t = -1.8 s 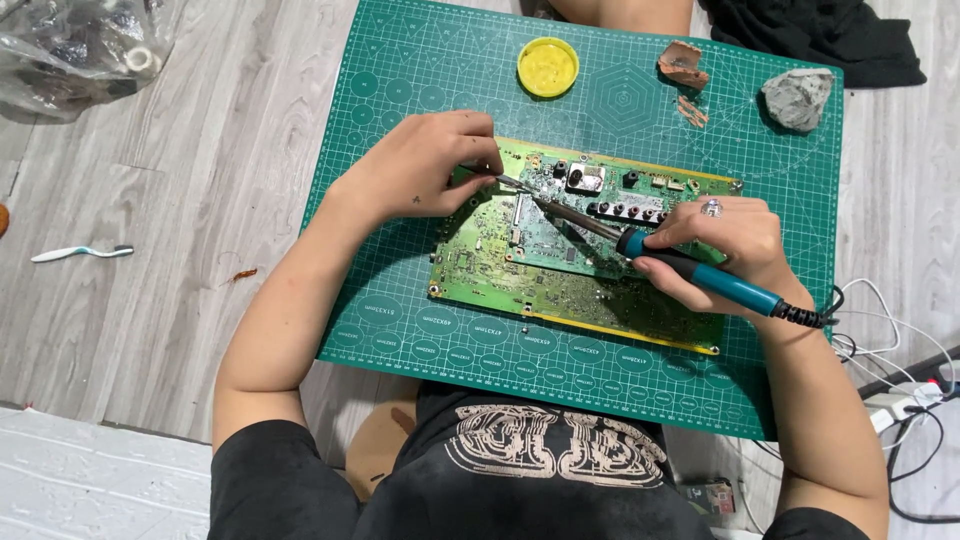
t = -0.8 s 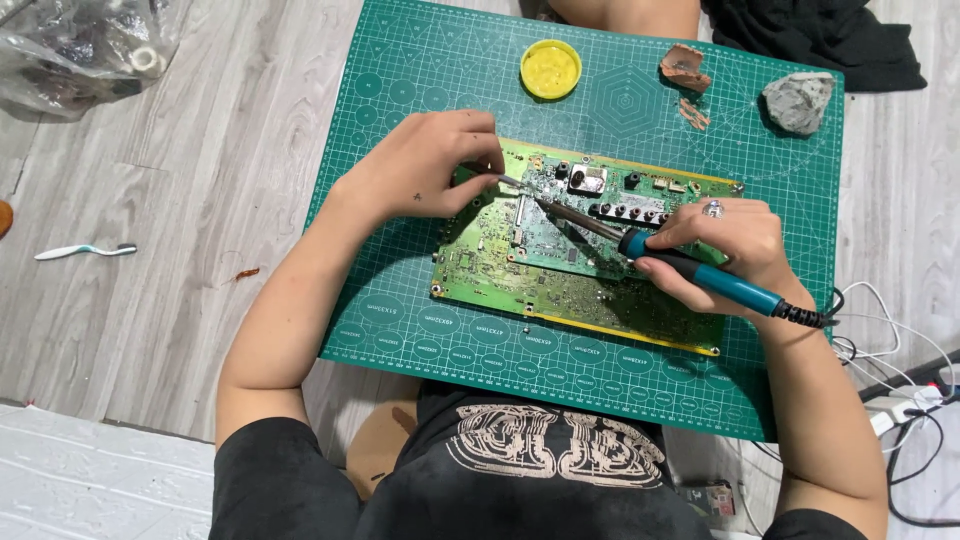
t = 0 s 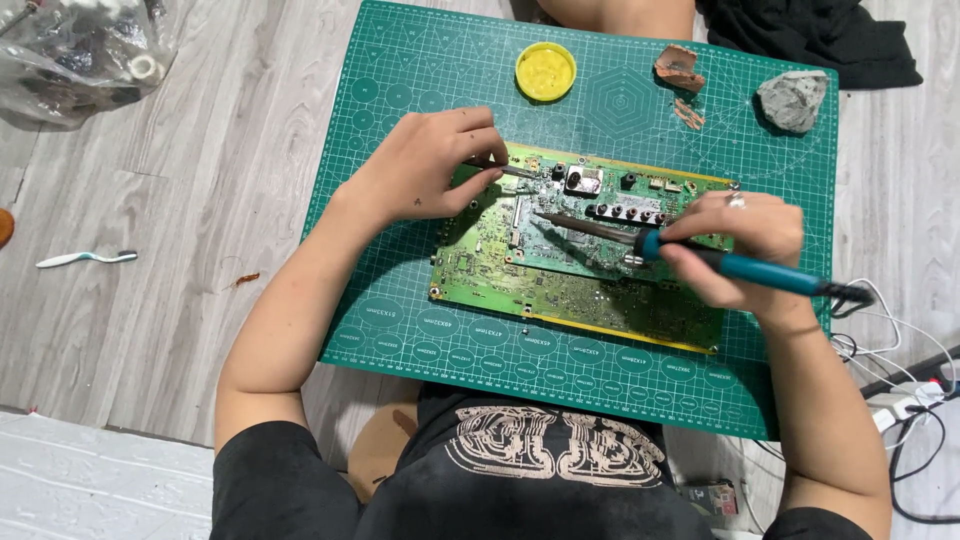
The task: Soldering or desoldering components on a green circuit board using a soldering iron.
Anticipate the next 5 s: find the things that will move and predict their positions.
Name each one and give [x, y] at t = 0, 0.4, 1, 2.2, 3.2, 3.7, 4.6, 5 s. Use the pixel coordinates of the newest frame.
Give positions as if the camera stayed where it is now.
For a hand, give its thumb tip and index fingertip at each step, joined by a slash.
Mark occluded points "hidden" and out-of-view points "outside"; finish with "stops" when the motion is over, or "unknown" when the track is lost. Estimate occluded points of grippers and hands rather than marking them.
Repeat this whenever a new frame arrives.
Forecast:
teal and black soldering iron: [687, 255] [735, 198] [714, 218] [724, 202] stops
thin metal tweezers: [502, 168] [512, 195] [519, 216] [518, 210] [526, 208] [527, 206] [519, 182] [514, 174]
left hand: [492, 167]/[490, 162] [499, 191]/[496, 190] [509, 212]/[500, 207] [511, 204]/[501, 201] [522, 204]/[508, 199] [524, 200]/[511, 198] [509, 183]/[500, 180] [508, 175]/[502, 174]
right hand: [665, 249]/[670, 242] [726, 174]/[731, 189] [684, 201]/[694, 208] [703, 172]/[714, 188] [704, 171]/[712, 189] [721, 157]/[722, 182] [701, 192]/[721, 176] [694, 212]/[716, 190]

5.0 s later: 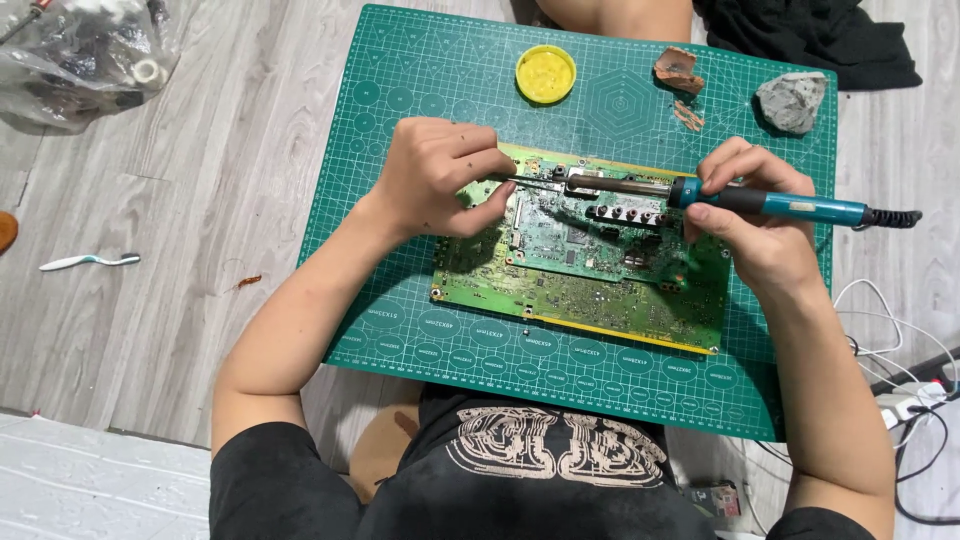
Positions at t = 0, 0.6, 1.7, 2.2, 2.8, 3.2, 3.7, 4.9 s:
thin metal tweezers: [511, 177] [508, 177] [505, 170] [505, 170] [476, 147] [478, 159] [478, 166] [477, 167]
left hand: [505, 178]/[499, 177] [504, 176]/[499, 172] [494, 170]/[486, 174] [493, 166]/[485, 174] [474, 150]/[466, 149] [472, 162]/[469, 158] [472, 170]/[461, 167] [469, 168]/[460, 164]

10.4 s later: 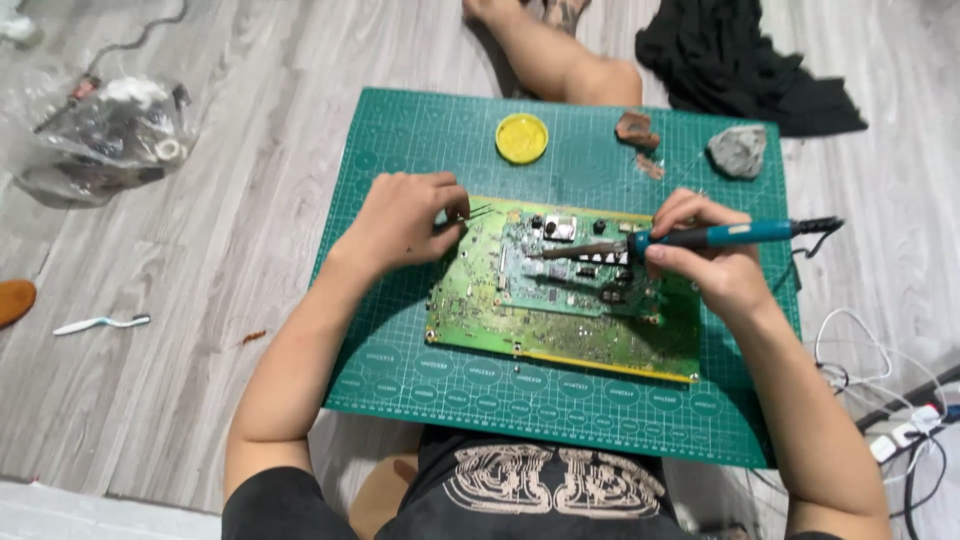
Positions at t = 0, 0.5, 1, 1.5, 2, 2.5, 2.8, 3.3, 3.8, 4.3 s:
teal and black soldering iron: [674, 240] [668, 249] [679, 264] [693, 261] [667, 268] stops
thin metal tweezers: [463, 216] [477, 206] [486, 210] [471, 227] [472, 228] [486, 228] [496, 237] stops
left hand: [457, 226]/[450, 222] [472, 208]/[488, 187] [480, 201]/[496, 191] [477, 191]/[484, 187] [483, 211]/[486, 194] [496, 234]/[491, 222] [499, 239]/[498, 234] stops
right hand: [645, 252]/[653, 238] [639, 250]/[646, 245] [649, 243]/[662, 263] [672, 229]/[678, 256] [642, 241]/[652, 264] [638, 240]/[649, 260] stops

